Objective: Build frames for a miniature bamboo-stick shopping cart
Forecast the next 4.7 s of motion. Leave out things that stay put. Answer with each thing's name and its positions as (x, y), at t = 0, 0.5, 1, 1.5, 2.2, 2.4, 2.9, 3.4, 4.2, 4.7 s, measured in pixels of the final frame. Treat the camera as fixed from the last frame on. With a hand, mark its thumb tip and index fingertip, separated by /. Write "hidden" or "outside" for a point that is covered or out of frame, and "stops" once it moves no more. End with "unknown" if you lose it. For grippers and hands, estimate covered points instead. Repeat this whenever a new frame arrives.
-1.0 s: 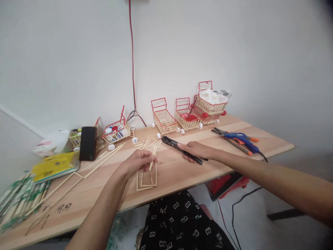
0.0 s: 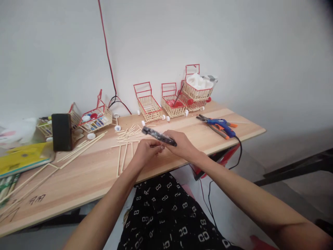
black cutting pliers: (162, 138) (164, 132) (174, 134) (174, 135) (173, 134) (173, 134) (174, 136) (168, 141) (178, 147) (176, 155)
short bamboo stick: (161, 146) (163, 144) (165, 154) (164, 157) (167, 160) (167, 159) (164, 160) (164, 163) (155, 163) (156, 162)
short bamboo stick: (160, 146) (161, 144) (164, 154) (163, 157) (166, 160) (165, 159) (163, 160) (162, 164) (154, 162) (155, 162)
left hand: (164, 148)/(163, 150) (163, 147)/(164, 152) (170, 155)/(171, 162) (169, 160)/(170, 161) (173, 160)/(174, 162) (172, 159)/(172, 160) (169, 160)/(169, 164) (169, 162)/(168, 170) (158, 162)/(162, 163) (160, 162)/(163, 160)
right hand: (164, 142)/(163, 144) (163, 141)/(165, 145) (164, 146)/(167, 151) (165, 148)/(167, 153) (165, 146)/(173, 151) (165, 147)/(171, 151) (170, 147)/(169, 148) (172, 150)/(170, 152) (177, 152)/(175, 162) (177, 161)/(180, 170)

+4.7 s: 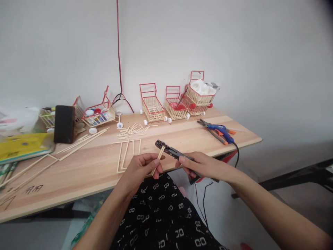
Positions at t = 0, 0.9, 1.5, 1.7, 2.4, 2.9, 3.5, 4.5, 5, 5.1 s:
right hand: (179, 160)/(180, 170) (179, 161)/(184, 170) (179, 163)/(189, 170) (178, 162)/(186, 171) (179, 157)/(182, 170) stops

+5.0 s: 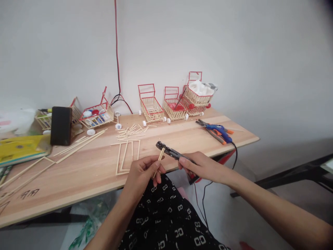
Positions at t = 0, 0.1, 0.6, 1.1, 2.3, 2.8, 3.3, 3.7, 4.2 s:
black cutting pliers: (177, 156) (178, 156) (177, 156) (177, 157) (177, 156) (172, 141) (168, 136) (170, 135) (170, 135)
short bamboo stick: (159, 162) (159, 163) (159, 164) (158, 165) (158, 163) (147, 152) (138, 141) (143, 140) (145, 145)
short bamboo stick: (157, 162) (157, 162) (157, 163) (157, 164) (157, 162) (146, 152) (137, 141) (142, 140) (144, 146)
left hand: (164, 162)/(165, 160) (163, 163)/(166, 162) (162, 163)/(166, 161) (163, 164)/(166, 160) (162, 162)/(165, 161) (151, 152)/(152, 152) (141, 141)/(140, 141) (146, 139)/(145, 143) (87, 138)/(91, 138)
right hand: (179, 159)/(183, 171) (179, 159)/(183, 170) (177, 160)/(182, 170) (177, 163)/(180, 169) (178, 162)/(183, 169) (170, 146)/(180, 154) (163, 141)/(171, 132) (147, 142)/(146, 147) (145, 147)/(146, 151)

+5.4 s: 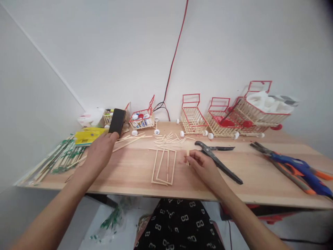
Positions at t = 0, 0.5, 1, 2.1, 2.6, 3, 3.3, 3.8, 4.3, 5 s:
short bamboo stick: (188, 158) (194, 159) (207, 173) (209, 164) (205, 163) (204, 176) (201, 176) (196, 177) (194, 165) (196, 166)
short bamboo stick: (187, 158) (184, 156) (192, 168) (197, 161) (195, 159) (194, 172) (193, 172) (188, 173) (180, 170) (181, 175)
long bamboo stick: hidden (175, 149) (184, 154) (199, 149) (195, 143) (192, 153) (190, 154) (185, 154) (177, 154) (179, 159)
left hand: (114, 141)/(118, 142) (160, 135)/(163, 137) (168, 132)/(169, 134) (200, 161)/(201, 167) (198, 158)/(192, 165) (203, 164)/(194, 168) (200, 165)/(193, 170) (194, 165)/(189, 168) (187, 161)/(181, 166) (187, 168)/(184, 168)
right hand: (188, 156)/(189, 161) (185, 160)/(185, 164) (192, 167)/(191, 172) (194, 165)/(192, 166) (193, 164)/(196, 173) (192, 172)/(197, 181) (190, 172)/(191, 179) (187, 171)/(188, 180) (190, 163)/(198, 171) (220, 159)/(223, 154)

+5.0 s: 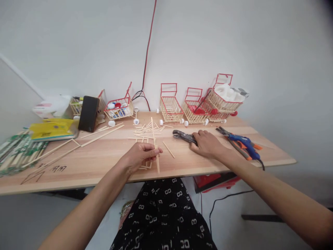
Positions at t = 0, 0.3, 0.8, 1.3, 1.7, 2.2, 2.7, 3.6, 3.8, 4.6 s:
black cutting pliers: (189, 138) (202, 139) (203, 161) (204, 149) (193, 138) (188, 138) (196, 136) (191, 141) (191, 141) (196, 145)
short bamboo stick: (157, 158) (162, 158) (177, 174) (174, 163) (176, 152) (175, 149) (180, 147) (176, 151) (176, 151) (171, 163)
long bamboo stick: (155, 144) (159, 143) (180, 155) (175, 146) (174, 136) (175, 133) (181, 134) (178, 137) (179, 138) (175, 152)
left hand: (162, 151)/(161, 153) (166, 149)/(166, 153) (187, 162)/(184, 169) (182, 152)/(181, 156) (184, 142)/(180, 147) (185, 139)/(181, 143) (178, 160)/(174, 155) (178, 157)/(171, 152) (178, 160)/(171, 154) (180, 160)/(176, 166)
right hand: (192, 142)/(194, 138) (205, 136)/(197, 151) (209, 161)/(208, 177) (199, 160)/(201, 164) (177, 151)/(180, 149) (175, 149)/(179, 145) (180, 146)/(185, 141) (174, 151)/(180, 148) (175, 150)/(181, 147) (187, 155)/(187, 153)

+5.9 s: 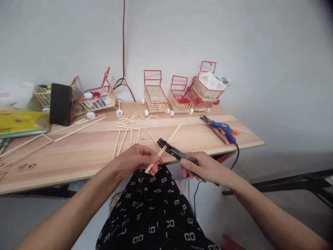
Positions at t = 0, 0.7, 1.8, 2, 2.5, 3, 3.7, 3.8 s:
black cutting pliers: (180, 156) (176, 147) (172, 144) (172, 145) (177, 140) (177, 139) (168, 117) (160, 121)
short bamboo stick: (155, 160) (153, 152) (153, 152) (152, 152) (156, 144) (156, 144) (141, 128) (135, 127)
long bamboo stick: (164, 149) (160, 143) (158, 144) (157, 144) (162, 137) (162, 134) (143, 127) (137, 127)
left hand: (163, 158)/(162, 163) (161, 151)/(156, 158) (160, 153)/(156, 158) (160, 154)/(156, 159) (165, 146)/(160, 150) (165, 147)/(159, 149) (148, 126)/(145, 130) (141, 126)/(139, 129)
right hand: (179, 162)/(184, 173) (174, 149)/(185, 161) (169, 148)/(187, 159) (169, 149)/(186, 160) (172, 141)/(188, 152) (171, 141)/(188, 151) (173, 122)/(169, 118) (169, 123)/(163, 120)

